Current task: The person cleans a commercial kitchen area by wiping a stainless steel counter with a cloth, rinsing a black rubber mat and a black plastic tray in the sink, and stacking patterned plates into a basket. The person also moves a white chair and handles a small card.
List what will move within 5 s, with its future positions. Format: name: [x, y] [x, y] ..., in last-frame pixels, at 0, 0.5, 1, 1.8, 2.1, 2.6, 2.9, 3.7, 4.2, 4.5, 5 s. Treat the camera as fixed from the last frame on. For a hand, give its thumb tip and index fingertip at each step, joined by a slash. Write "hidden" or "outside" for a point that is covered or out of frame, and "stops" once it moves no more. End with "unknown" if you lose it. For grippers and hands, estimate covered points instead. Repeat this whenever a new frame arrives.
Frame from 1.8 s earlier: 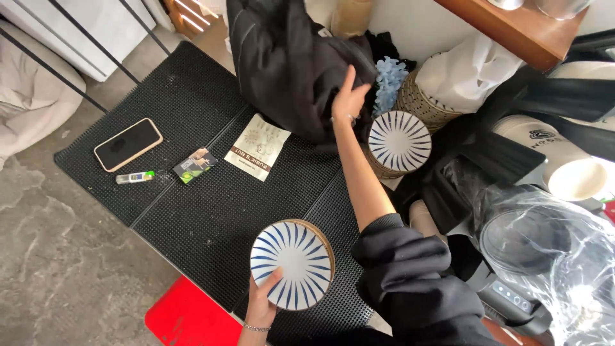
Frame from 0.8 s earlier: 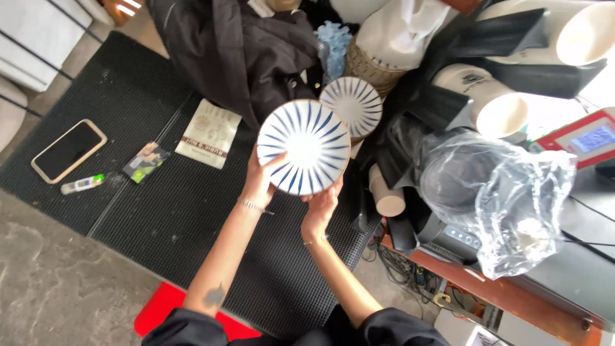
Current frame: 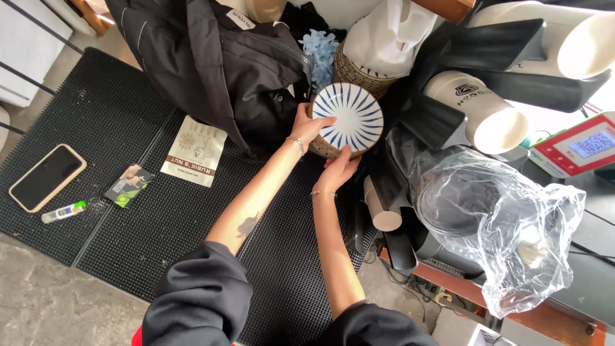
blue-striped plates with woven holders (small stack): [347, 118] [350, 113] [349, 111] [359, 110] stops
cream printed card with brown stripe: [194, 151] [194, 151] [194, 151] [194, 151] [194, 151] [197, 144] [196, 144] [344, 124] [337, 107] stops
left hand: [341, 120]/[317, 106] [338, 115]/[317, 105] [334, 122]/[315, 108] [241, 192]/[237, 188] [210, 171]/[202, 175] [202, 167]/[191, 174] [197, 160]/[196, 167] [340, 150]/[330, 143] [332, 156]/[326, 151] [290, 226]/[291, 217] outside
right hand: [349, 143]/[360, 155] [352, 137]/[364, 149] [351, 142]/[361, 148] [320, 180]/[341, 175] [298, 283]/[309, 253] [311, 304]/[312, 279] [315, 298]/[313, 279] [316, 301]/[312, 286] [316, 302]/[310, 290] [315, 304]/[308, 293] [314, 310]/[306, 308]

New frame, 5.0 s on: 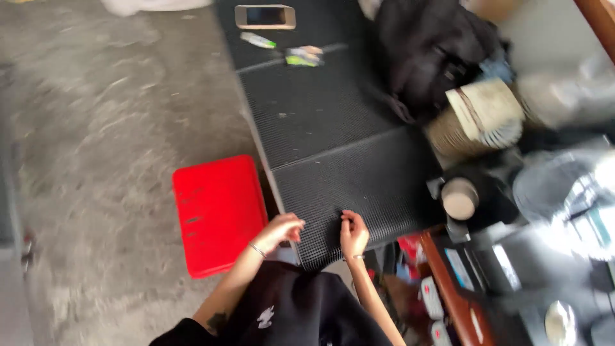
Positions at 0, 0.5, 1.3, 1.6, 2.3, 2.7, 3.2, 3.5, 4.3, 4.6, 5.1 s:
left hand: [304, 221]/[301, 225] [289, 291]/[295, 317] outside outside outside outside outside outside outside outside outside
right hand: [347, 219]/[343, 212] [344, 224]/[336, 219] [107, 341]/[92, 342] outside outside outside outside outside outside outside outside

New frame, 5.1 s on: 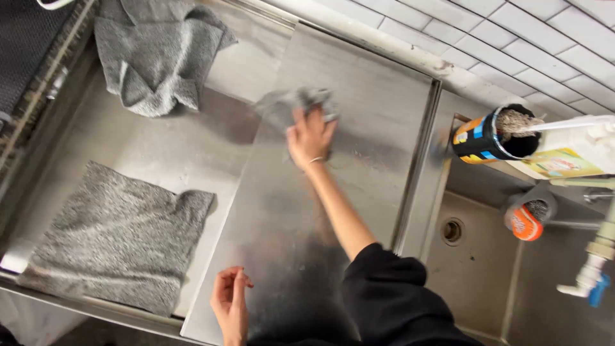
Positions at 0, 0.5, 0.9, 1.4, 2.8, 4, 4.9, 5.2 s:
small gray wiping cloth: [301, 112] [393, 142] [338, 212] [241, 307] outside outside [315, 305] [344, 207]
left hand: [240, 274]/[243, 271] [225, 308]/[230, 304] [222, 345]/[226, 342] outside outside outside outside outside
right hand: [294, 131]/[299, 111] [374, 147]/[385, 132] [333, 223]/[334, 208] [246, 298]/[241, 283] [214, 337]/[208, 328] outside [309, 291]/[315, 284] [316, 199]/[339, 185]

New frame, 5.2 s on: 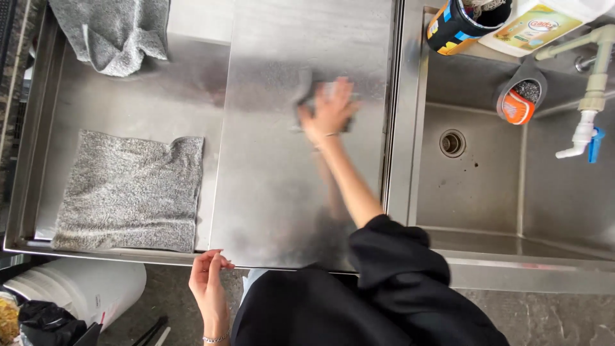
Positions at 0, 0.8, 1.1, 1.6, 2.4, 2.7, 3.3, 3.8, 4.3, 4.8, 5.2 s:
small gray wiping cloth: [322, 101] [283, 53] [318, 118] [259, 34] outside outside [262, 235] [370, 5] outside [284, 159] [332, 129]
left hand: [216, 254]/[221, 252] [216, 186]/[221, 184] [232, 153]/[235, 152] [235, 149]/[238, 149] [230, 131]/[231, 131] [227, 133]/[229, 133] [211, 175]/[217, 173] [217, 182]/[220, 180] [236, 162]/[237, 161] [243, 155]/[247, 156] [266, 148]/[269, 150]
right hand: [300, 112]/[316, 89] [268, 65]/[278, 35] [310, 116]/[306, 101] [248, 41]/[248, 16] outside outside [256, 234]/[241, 228] [350, 4]/outside outside [275, 176]/[270, 159] [337, 116]/[341, 110]

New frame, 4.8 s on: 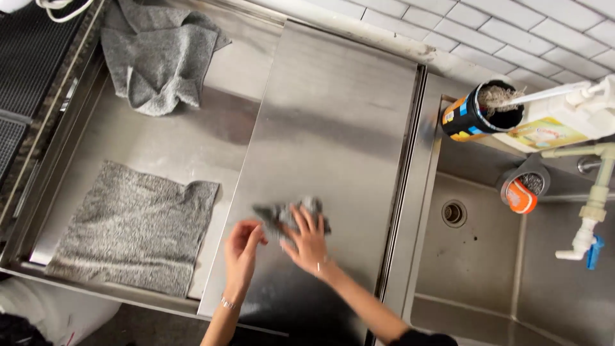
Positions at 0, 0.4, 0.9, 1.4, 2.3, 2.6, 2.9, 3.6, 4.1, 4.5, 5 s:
small gray wiping cloth: [292, 219] [343, 199] [382, 65] [309, 248] [368, 164] [338, 306] [321, 237] [291, 193] stops
left hand: [259, 228]/[261, 228] [282, 226]/[284, 227] [267, 205]/[269, 204] [288, 231]/[292, 232] [265, 273]/[268, 270] [288, 275]/[291, 275] [254, 303]/[258, 299] outside outside outside outside
right hand: [282, 241]/[281, 223] [352, 195]/[356, 188] [366, 66]/[377, 64] [307, 265]/[307, 251] [372, 186]/[373, 179] [342, 332]/[343, 322] [332, 270]/[330, 255] [203, 274]/[202, 255] outside outside unknown

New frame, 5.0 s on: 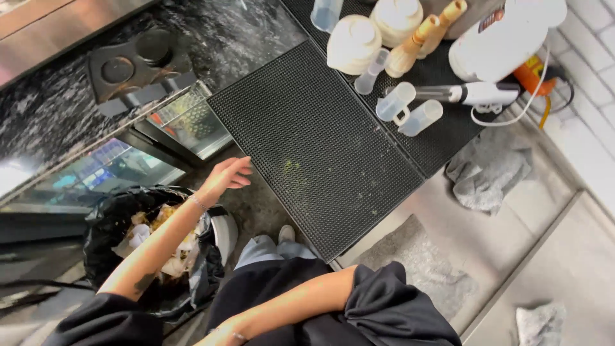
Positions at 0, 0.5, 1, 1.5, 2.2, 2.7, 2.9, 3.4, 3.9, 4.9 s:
black rubber bar mat: [315, 149] [315, 149] [323, 142] [321, 147] [321, 150] [324, 151] [327, 154] [333, 152] [332, 159] [334, 186]
left hand: [250, 159]/[248, 169] [254, 151]/[249, 153] [261, 148]/[257, 145] [260, 147]/[257, 147] [232, 105]/[226, 85] [235, 92]/[244, 85] [242, 89]/[247, 80] [260, 72]/[252, 74] [243, 71]/[233, 71] [269, 139]/[262, 143]

